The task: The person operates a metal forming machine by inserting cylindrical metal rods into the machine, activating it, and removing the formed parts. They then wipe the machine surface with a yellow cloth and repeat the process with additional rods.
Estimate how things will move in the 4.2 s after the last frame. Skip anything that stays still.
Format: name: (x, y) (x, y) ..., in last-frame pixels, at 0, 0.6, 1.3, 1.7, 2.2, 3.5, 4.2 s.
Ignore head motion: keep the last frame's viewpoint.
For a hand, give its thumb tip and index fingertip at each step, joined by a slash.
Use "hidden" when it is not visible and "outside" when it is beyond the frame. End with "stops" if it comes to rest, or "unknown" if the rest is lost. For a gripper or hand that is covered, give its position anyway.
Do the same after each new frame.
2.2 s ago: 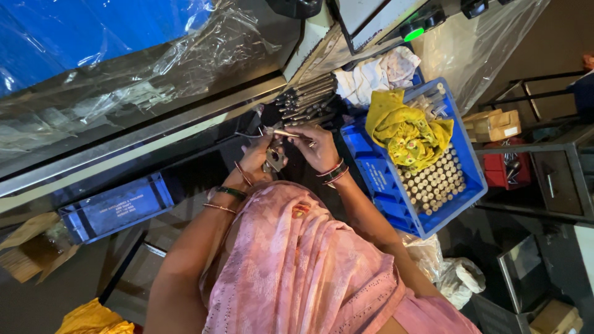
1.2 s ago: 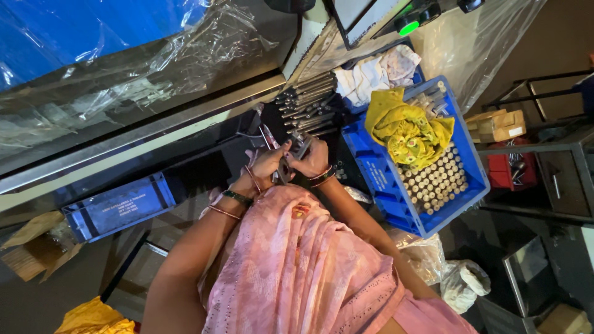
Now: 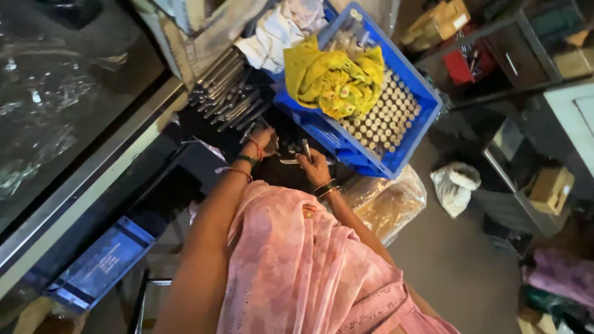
flat metal snap gauge: (268, 140) (283, 136) (271, 128) (271, 128) (271, 128) (268, 123) (270, 128)
short cylindrical metal rod: (306, 149) (343, 139) (399, 140) hidden hidden hidden hidden
left hand: (284, 116)/(284, 118) (304, 138)/(297, 140) (338, 157)/(355, 130) (305, 133)/(312, 116) (235, 149)/(238, 139) (238, 144)/(237, 131) (222, 145)/(220, 130)
right hand: (293, 151)/(297, 157) (332, 140)/(332, 141) (388, 129)/(395, 128) (390, 128)/(393, 129) (272, 154)/(275, 141) (248, 125)/(260, 109) (265, 144)/(274, 117)

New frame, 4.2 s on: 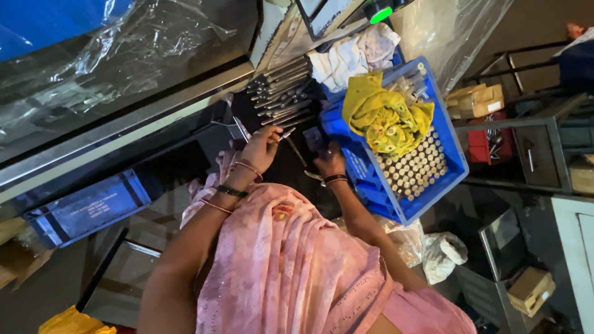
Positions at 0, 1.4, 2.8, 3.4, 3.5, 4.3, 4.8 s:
left hand: (279, 140)/(284, 126) (252, 148)/(256, 135) (262, 149)/(270, 138) (261, 145)/(265, 135) (261, 142)/(265, 130) (274, 134)/(273, 114) (273, 138)/(273, 118)
right hand: (311, 153)/(328, 132) (288, 95)/(285, 88) (271, 101)/(255, 86) (293, 75)/(295, 86) (289, 81)/(291, 94) (295, 79)/(296, 85) (295, 86)/(297, 94)

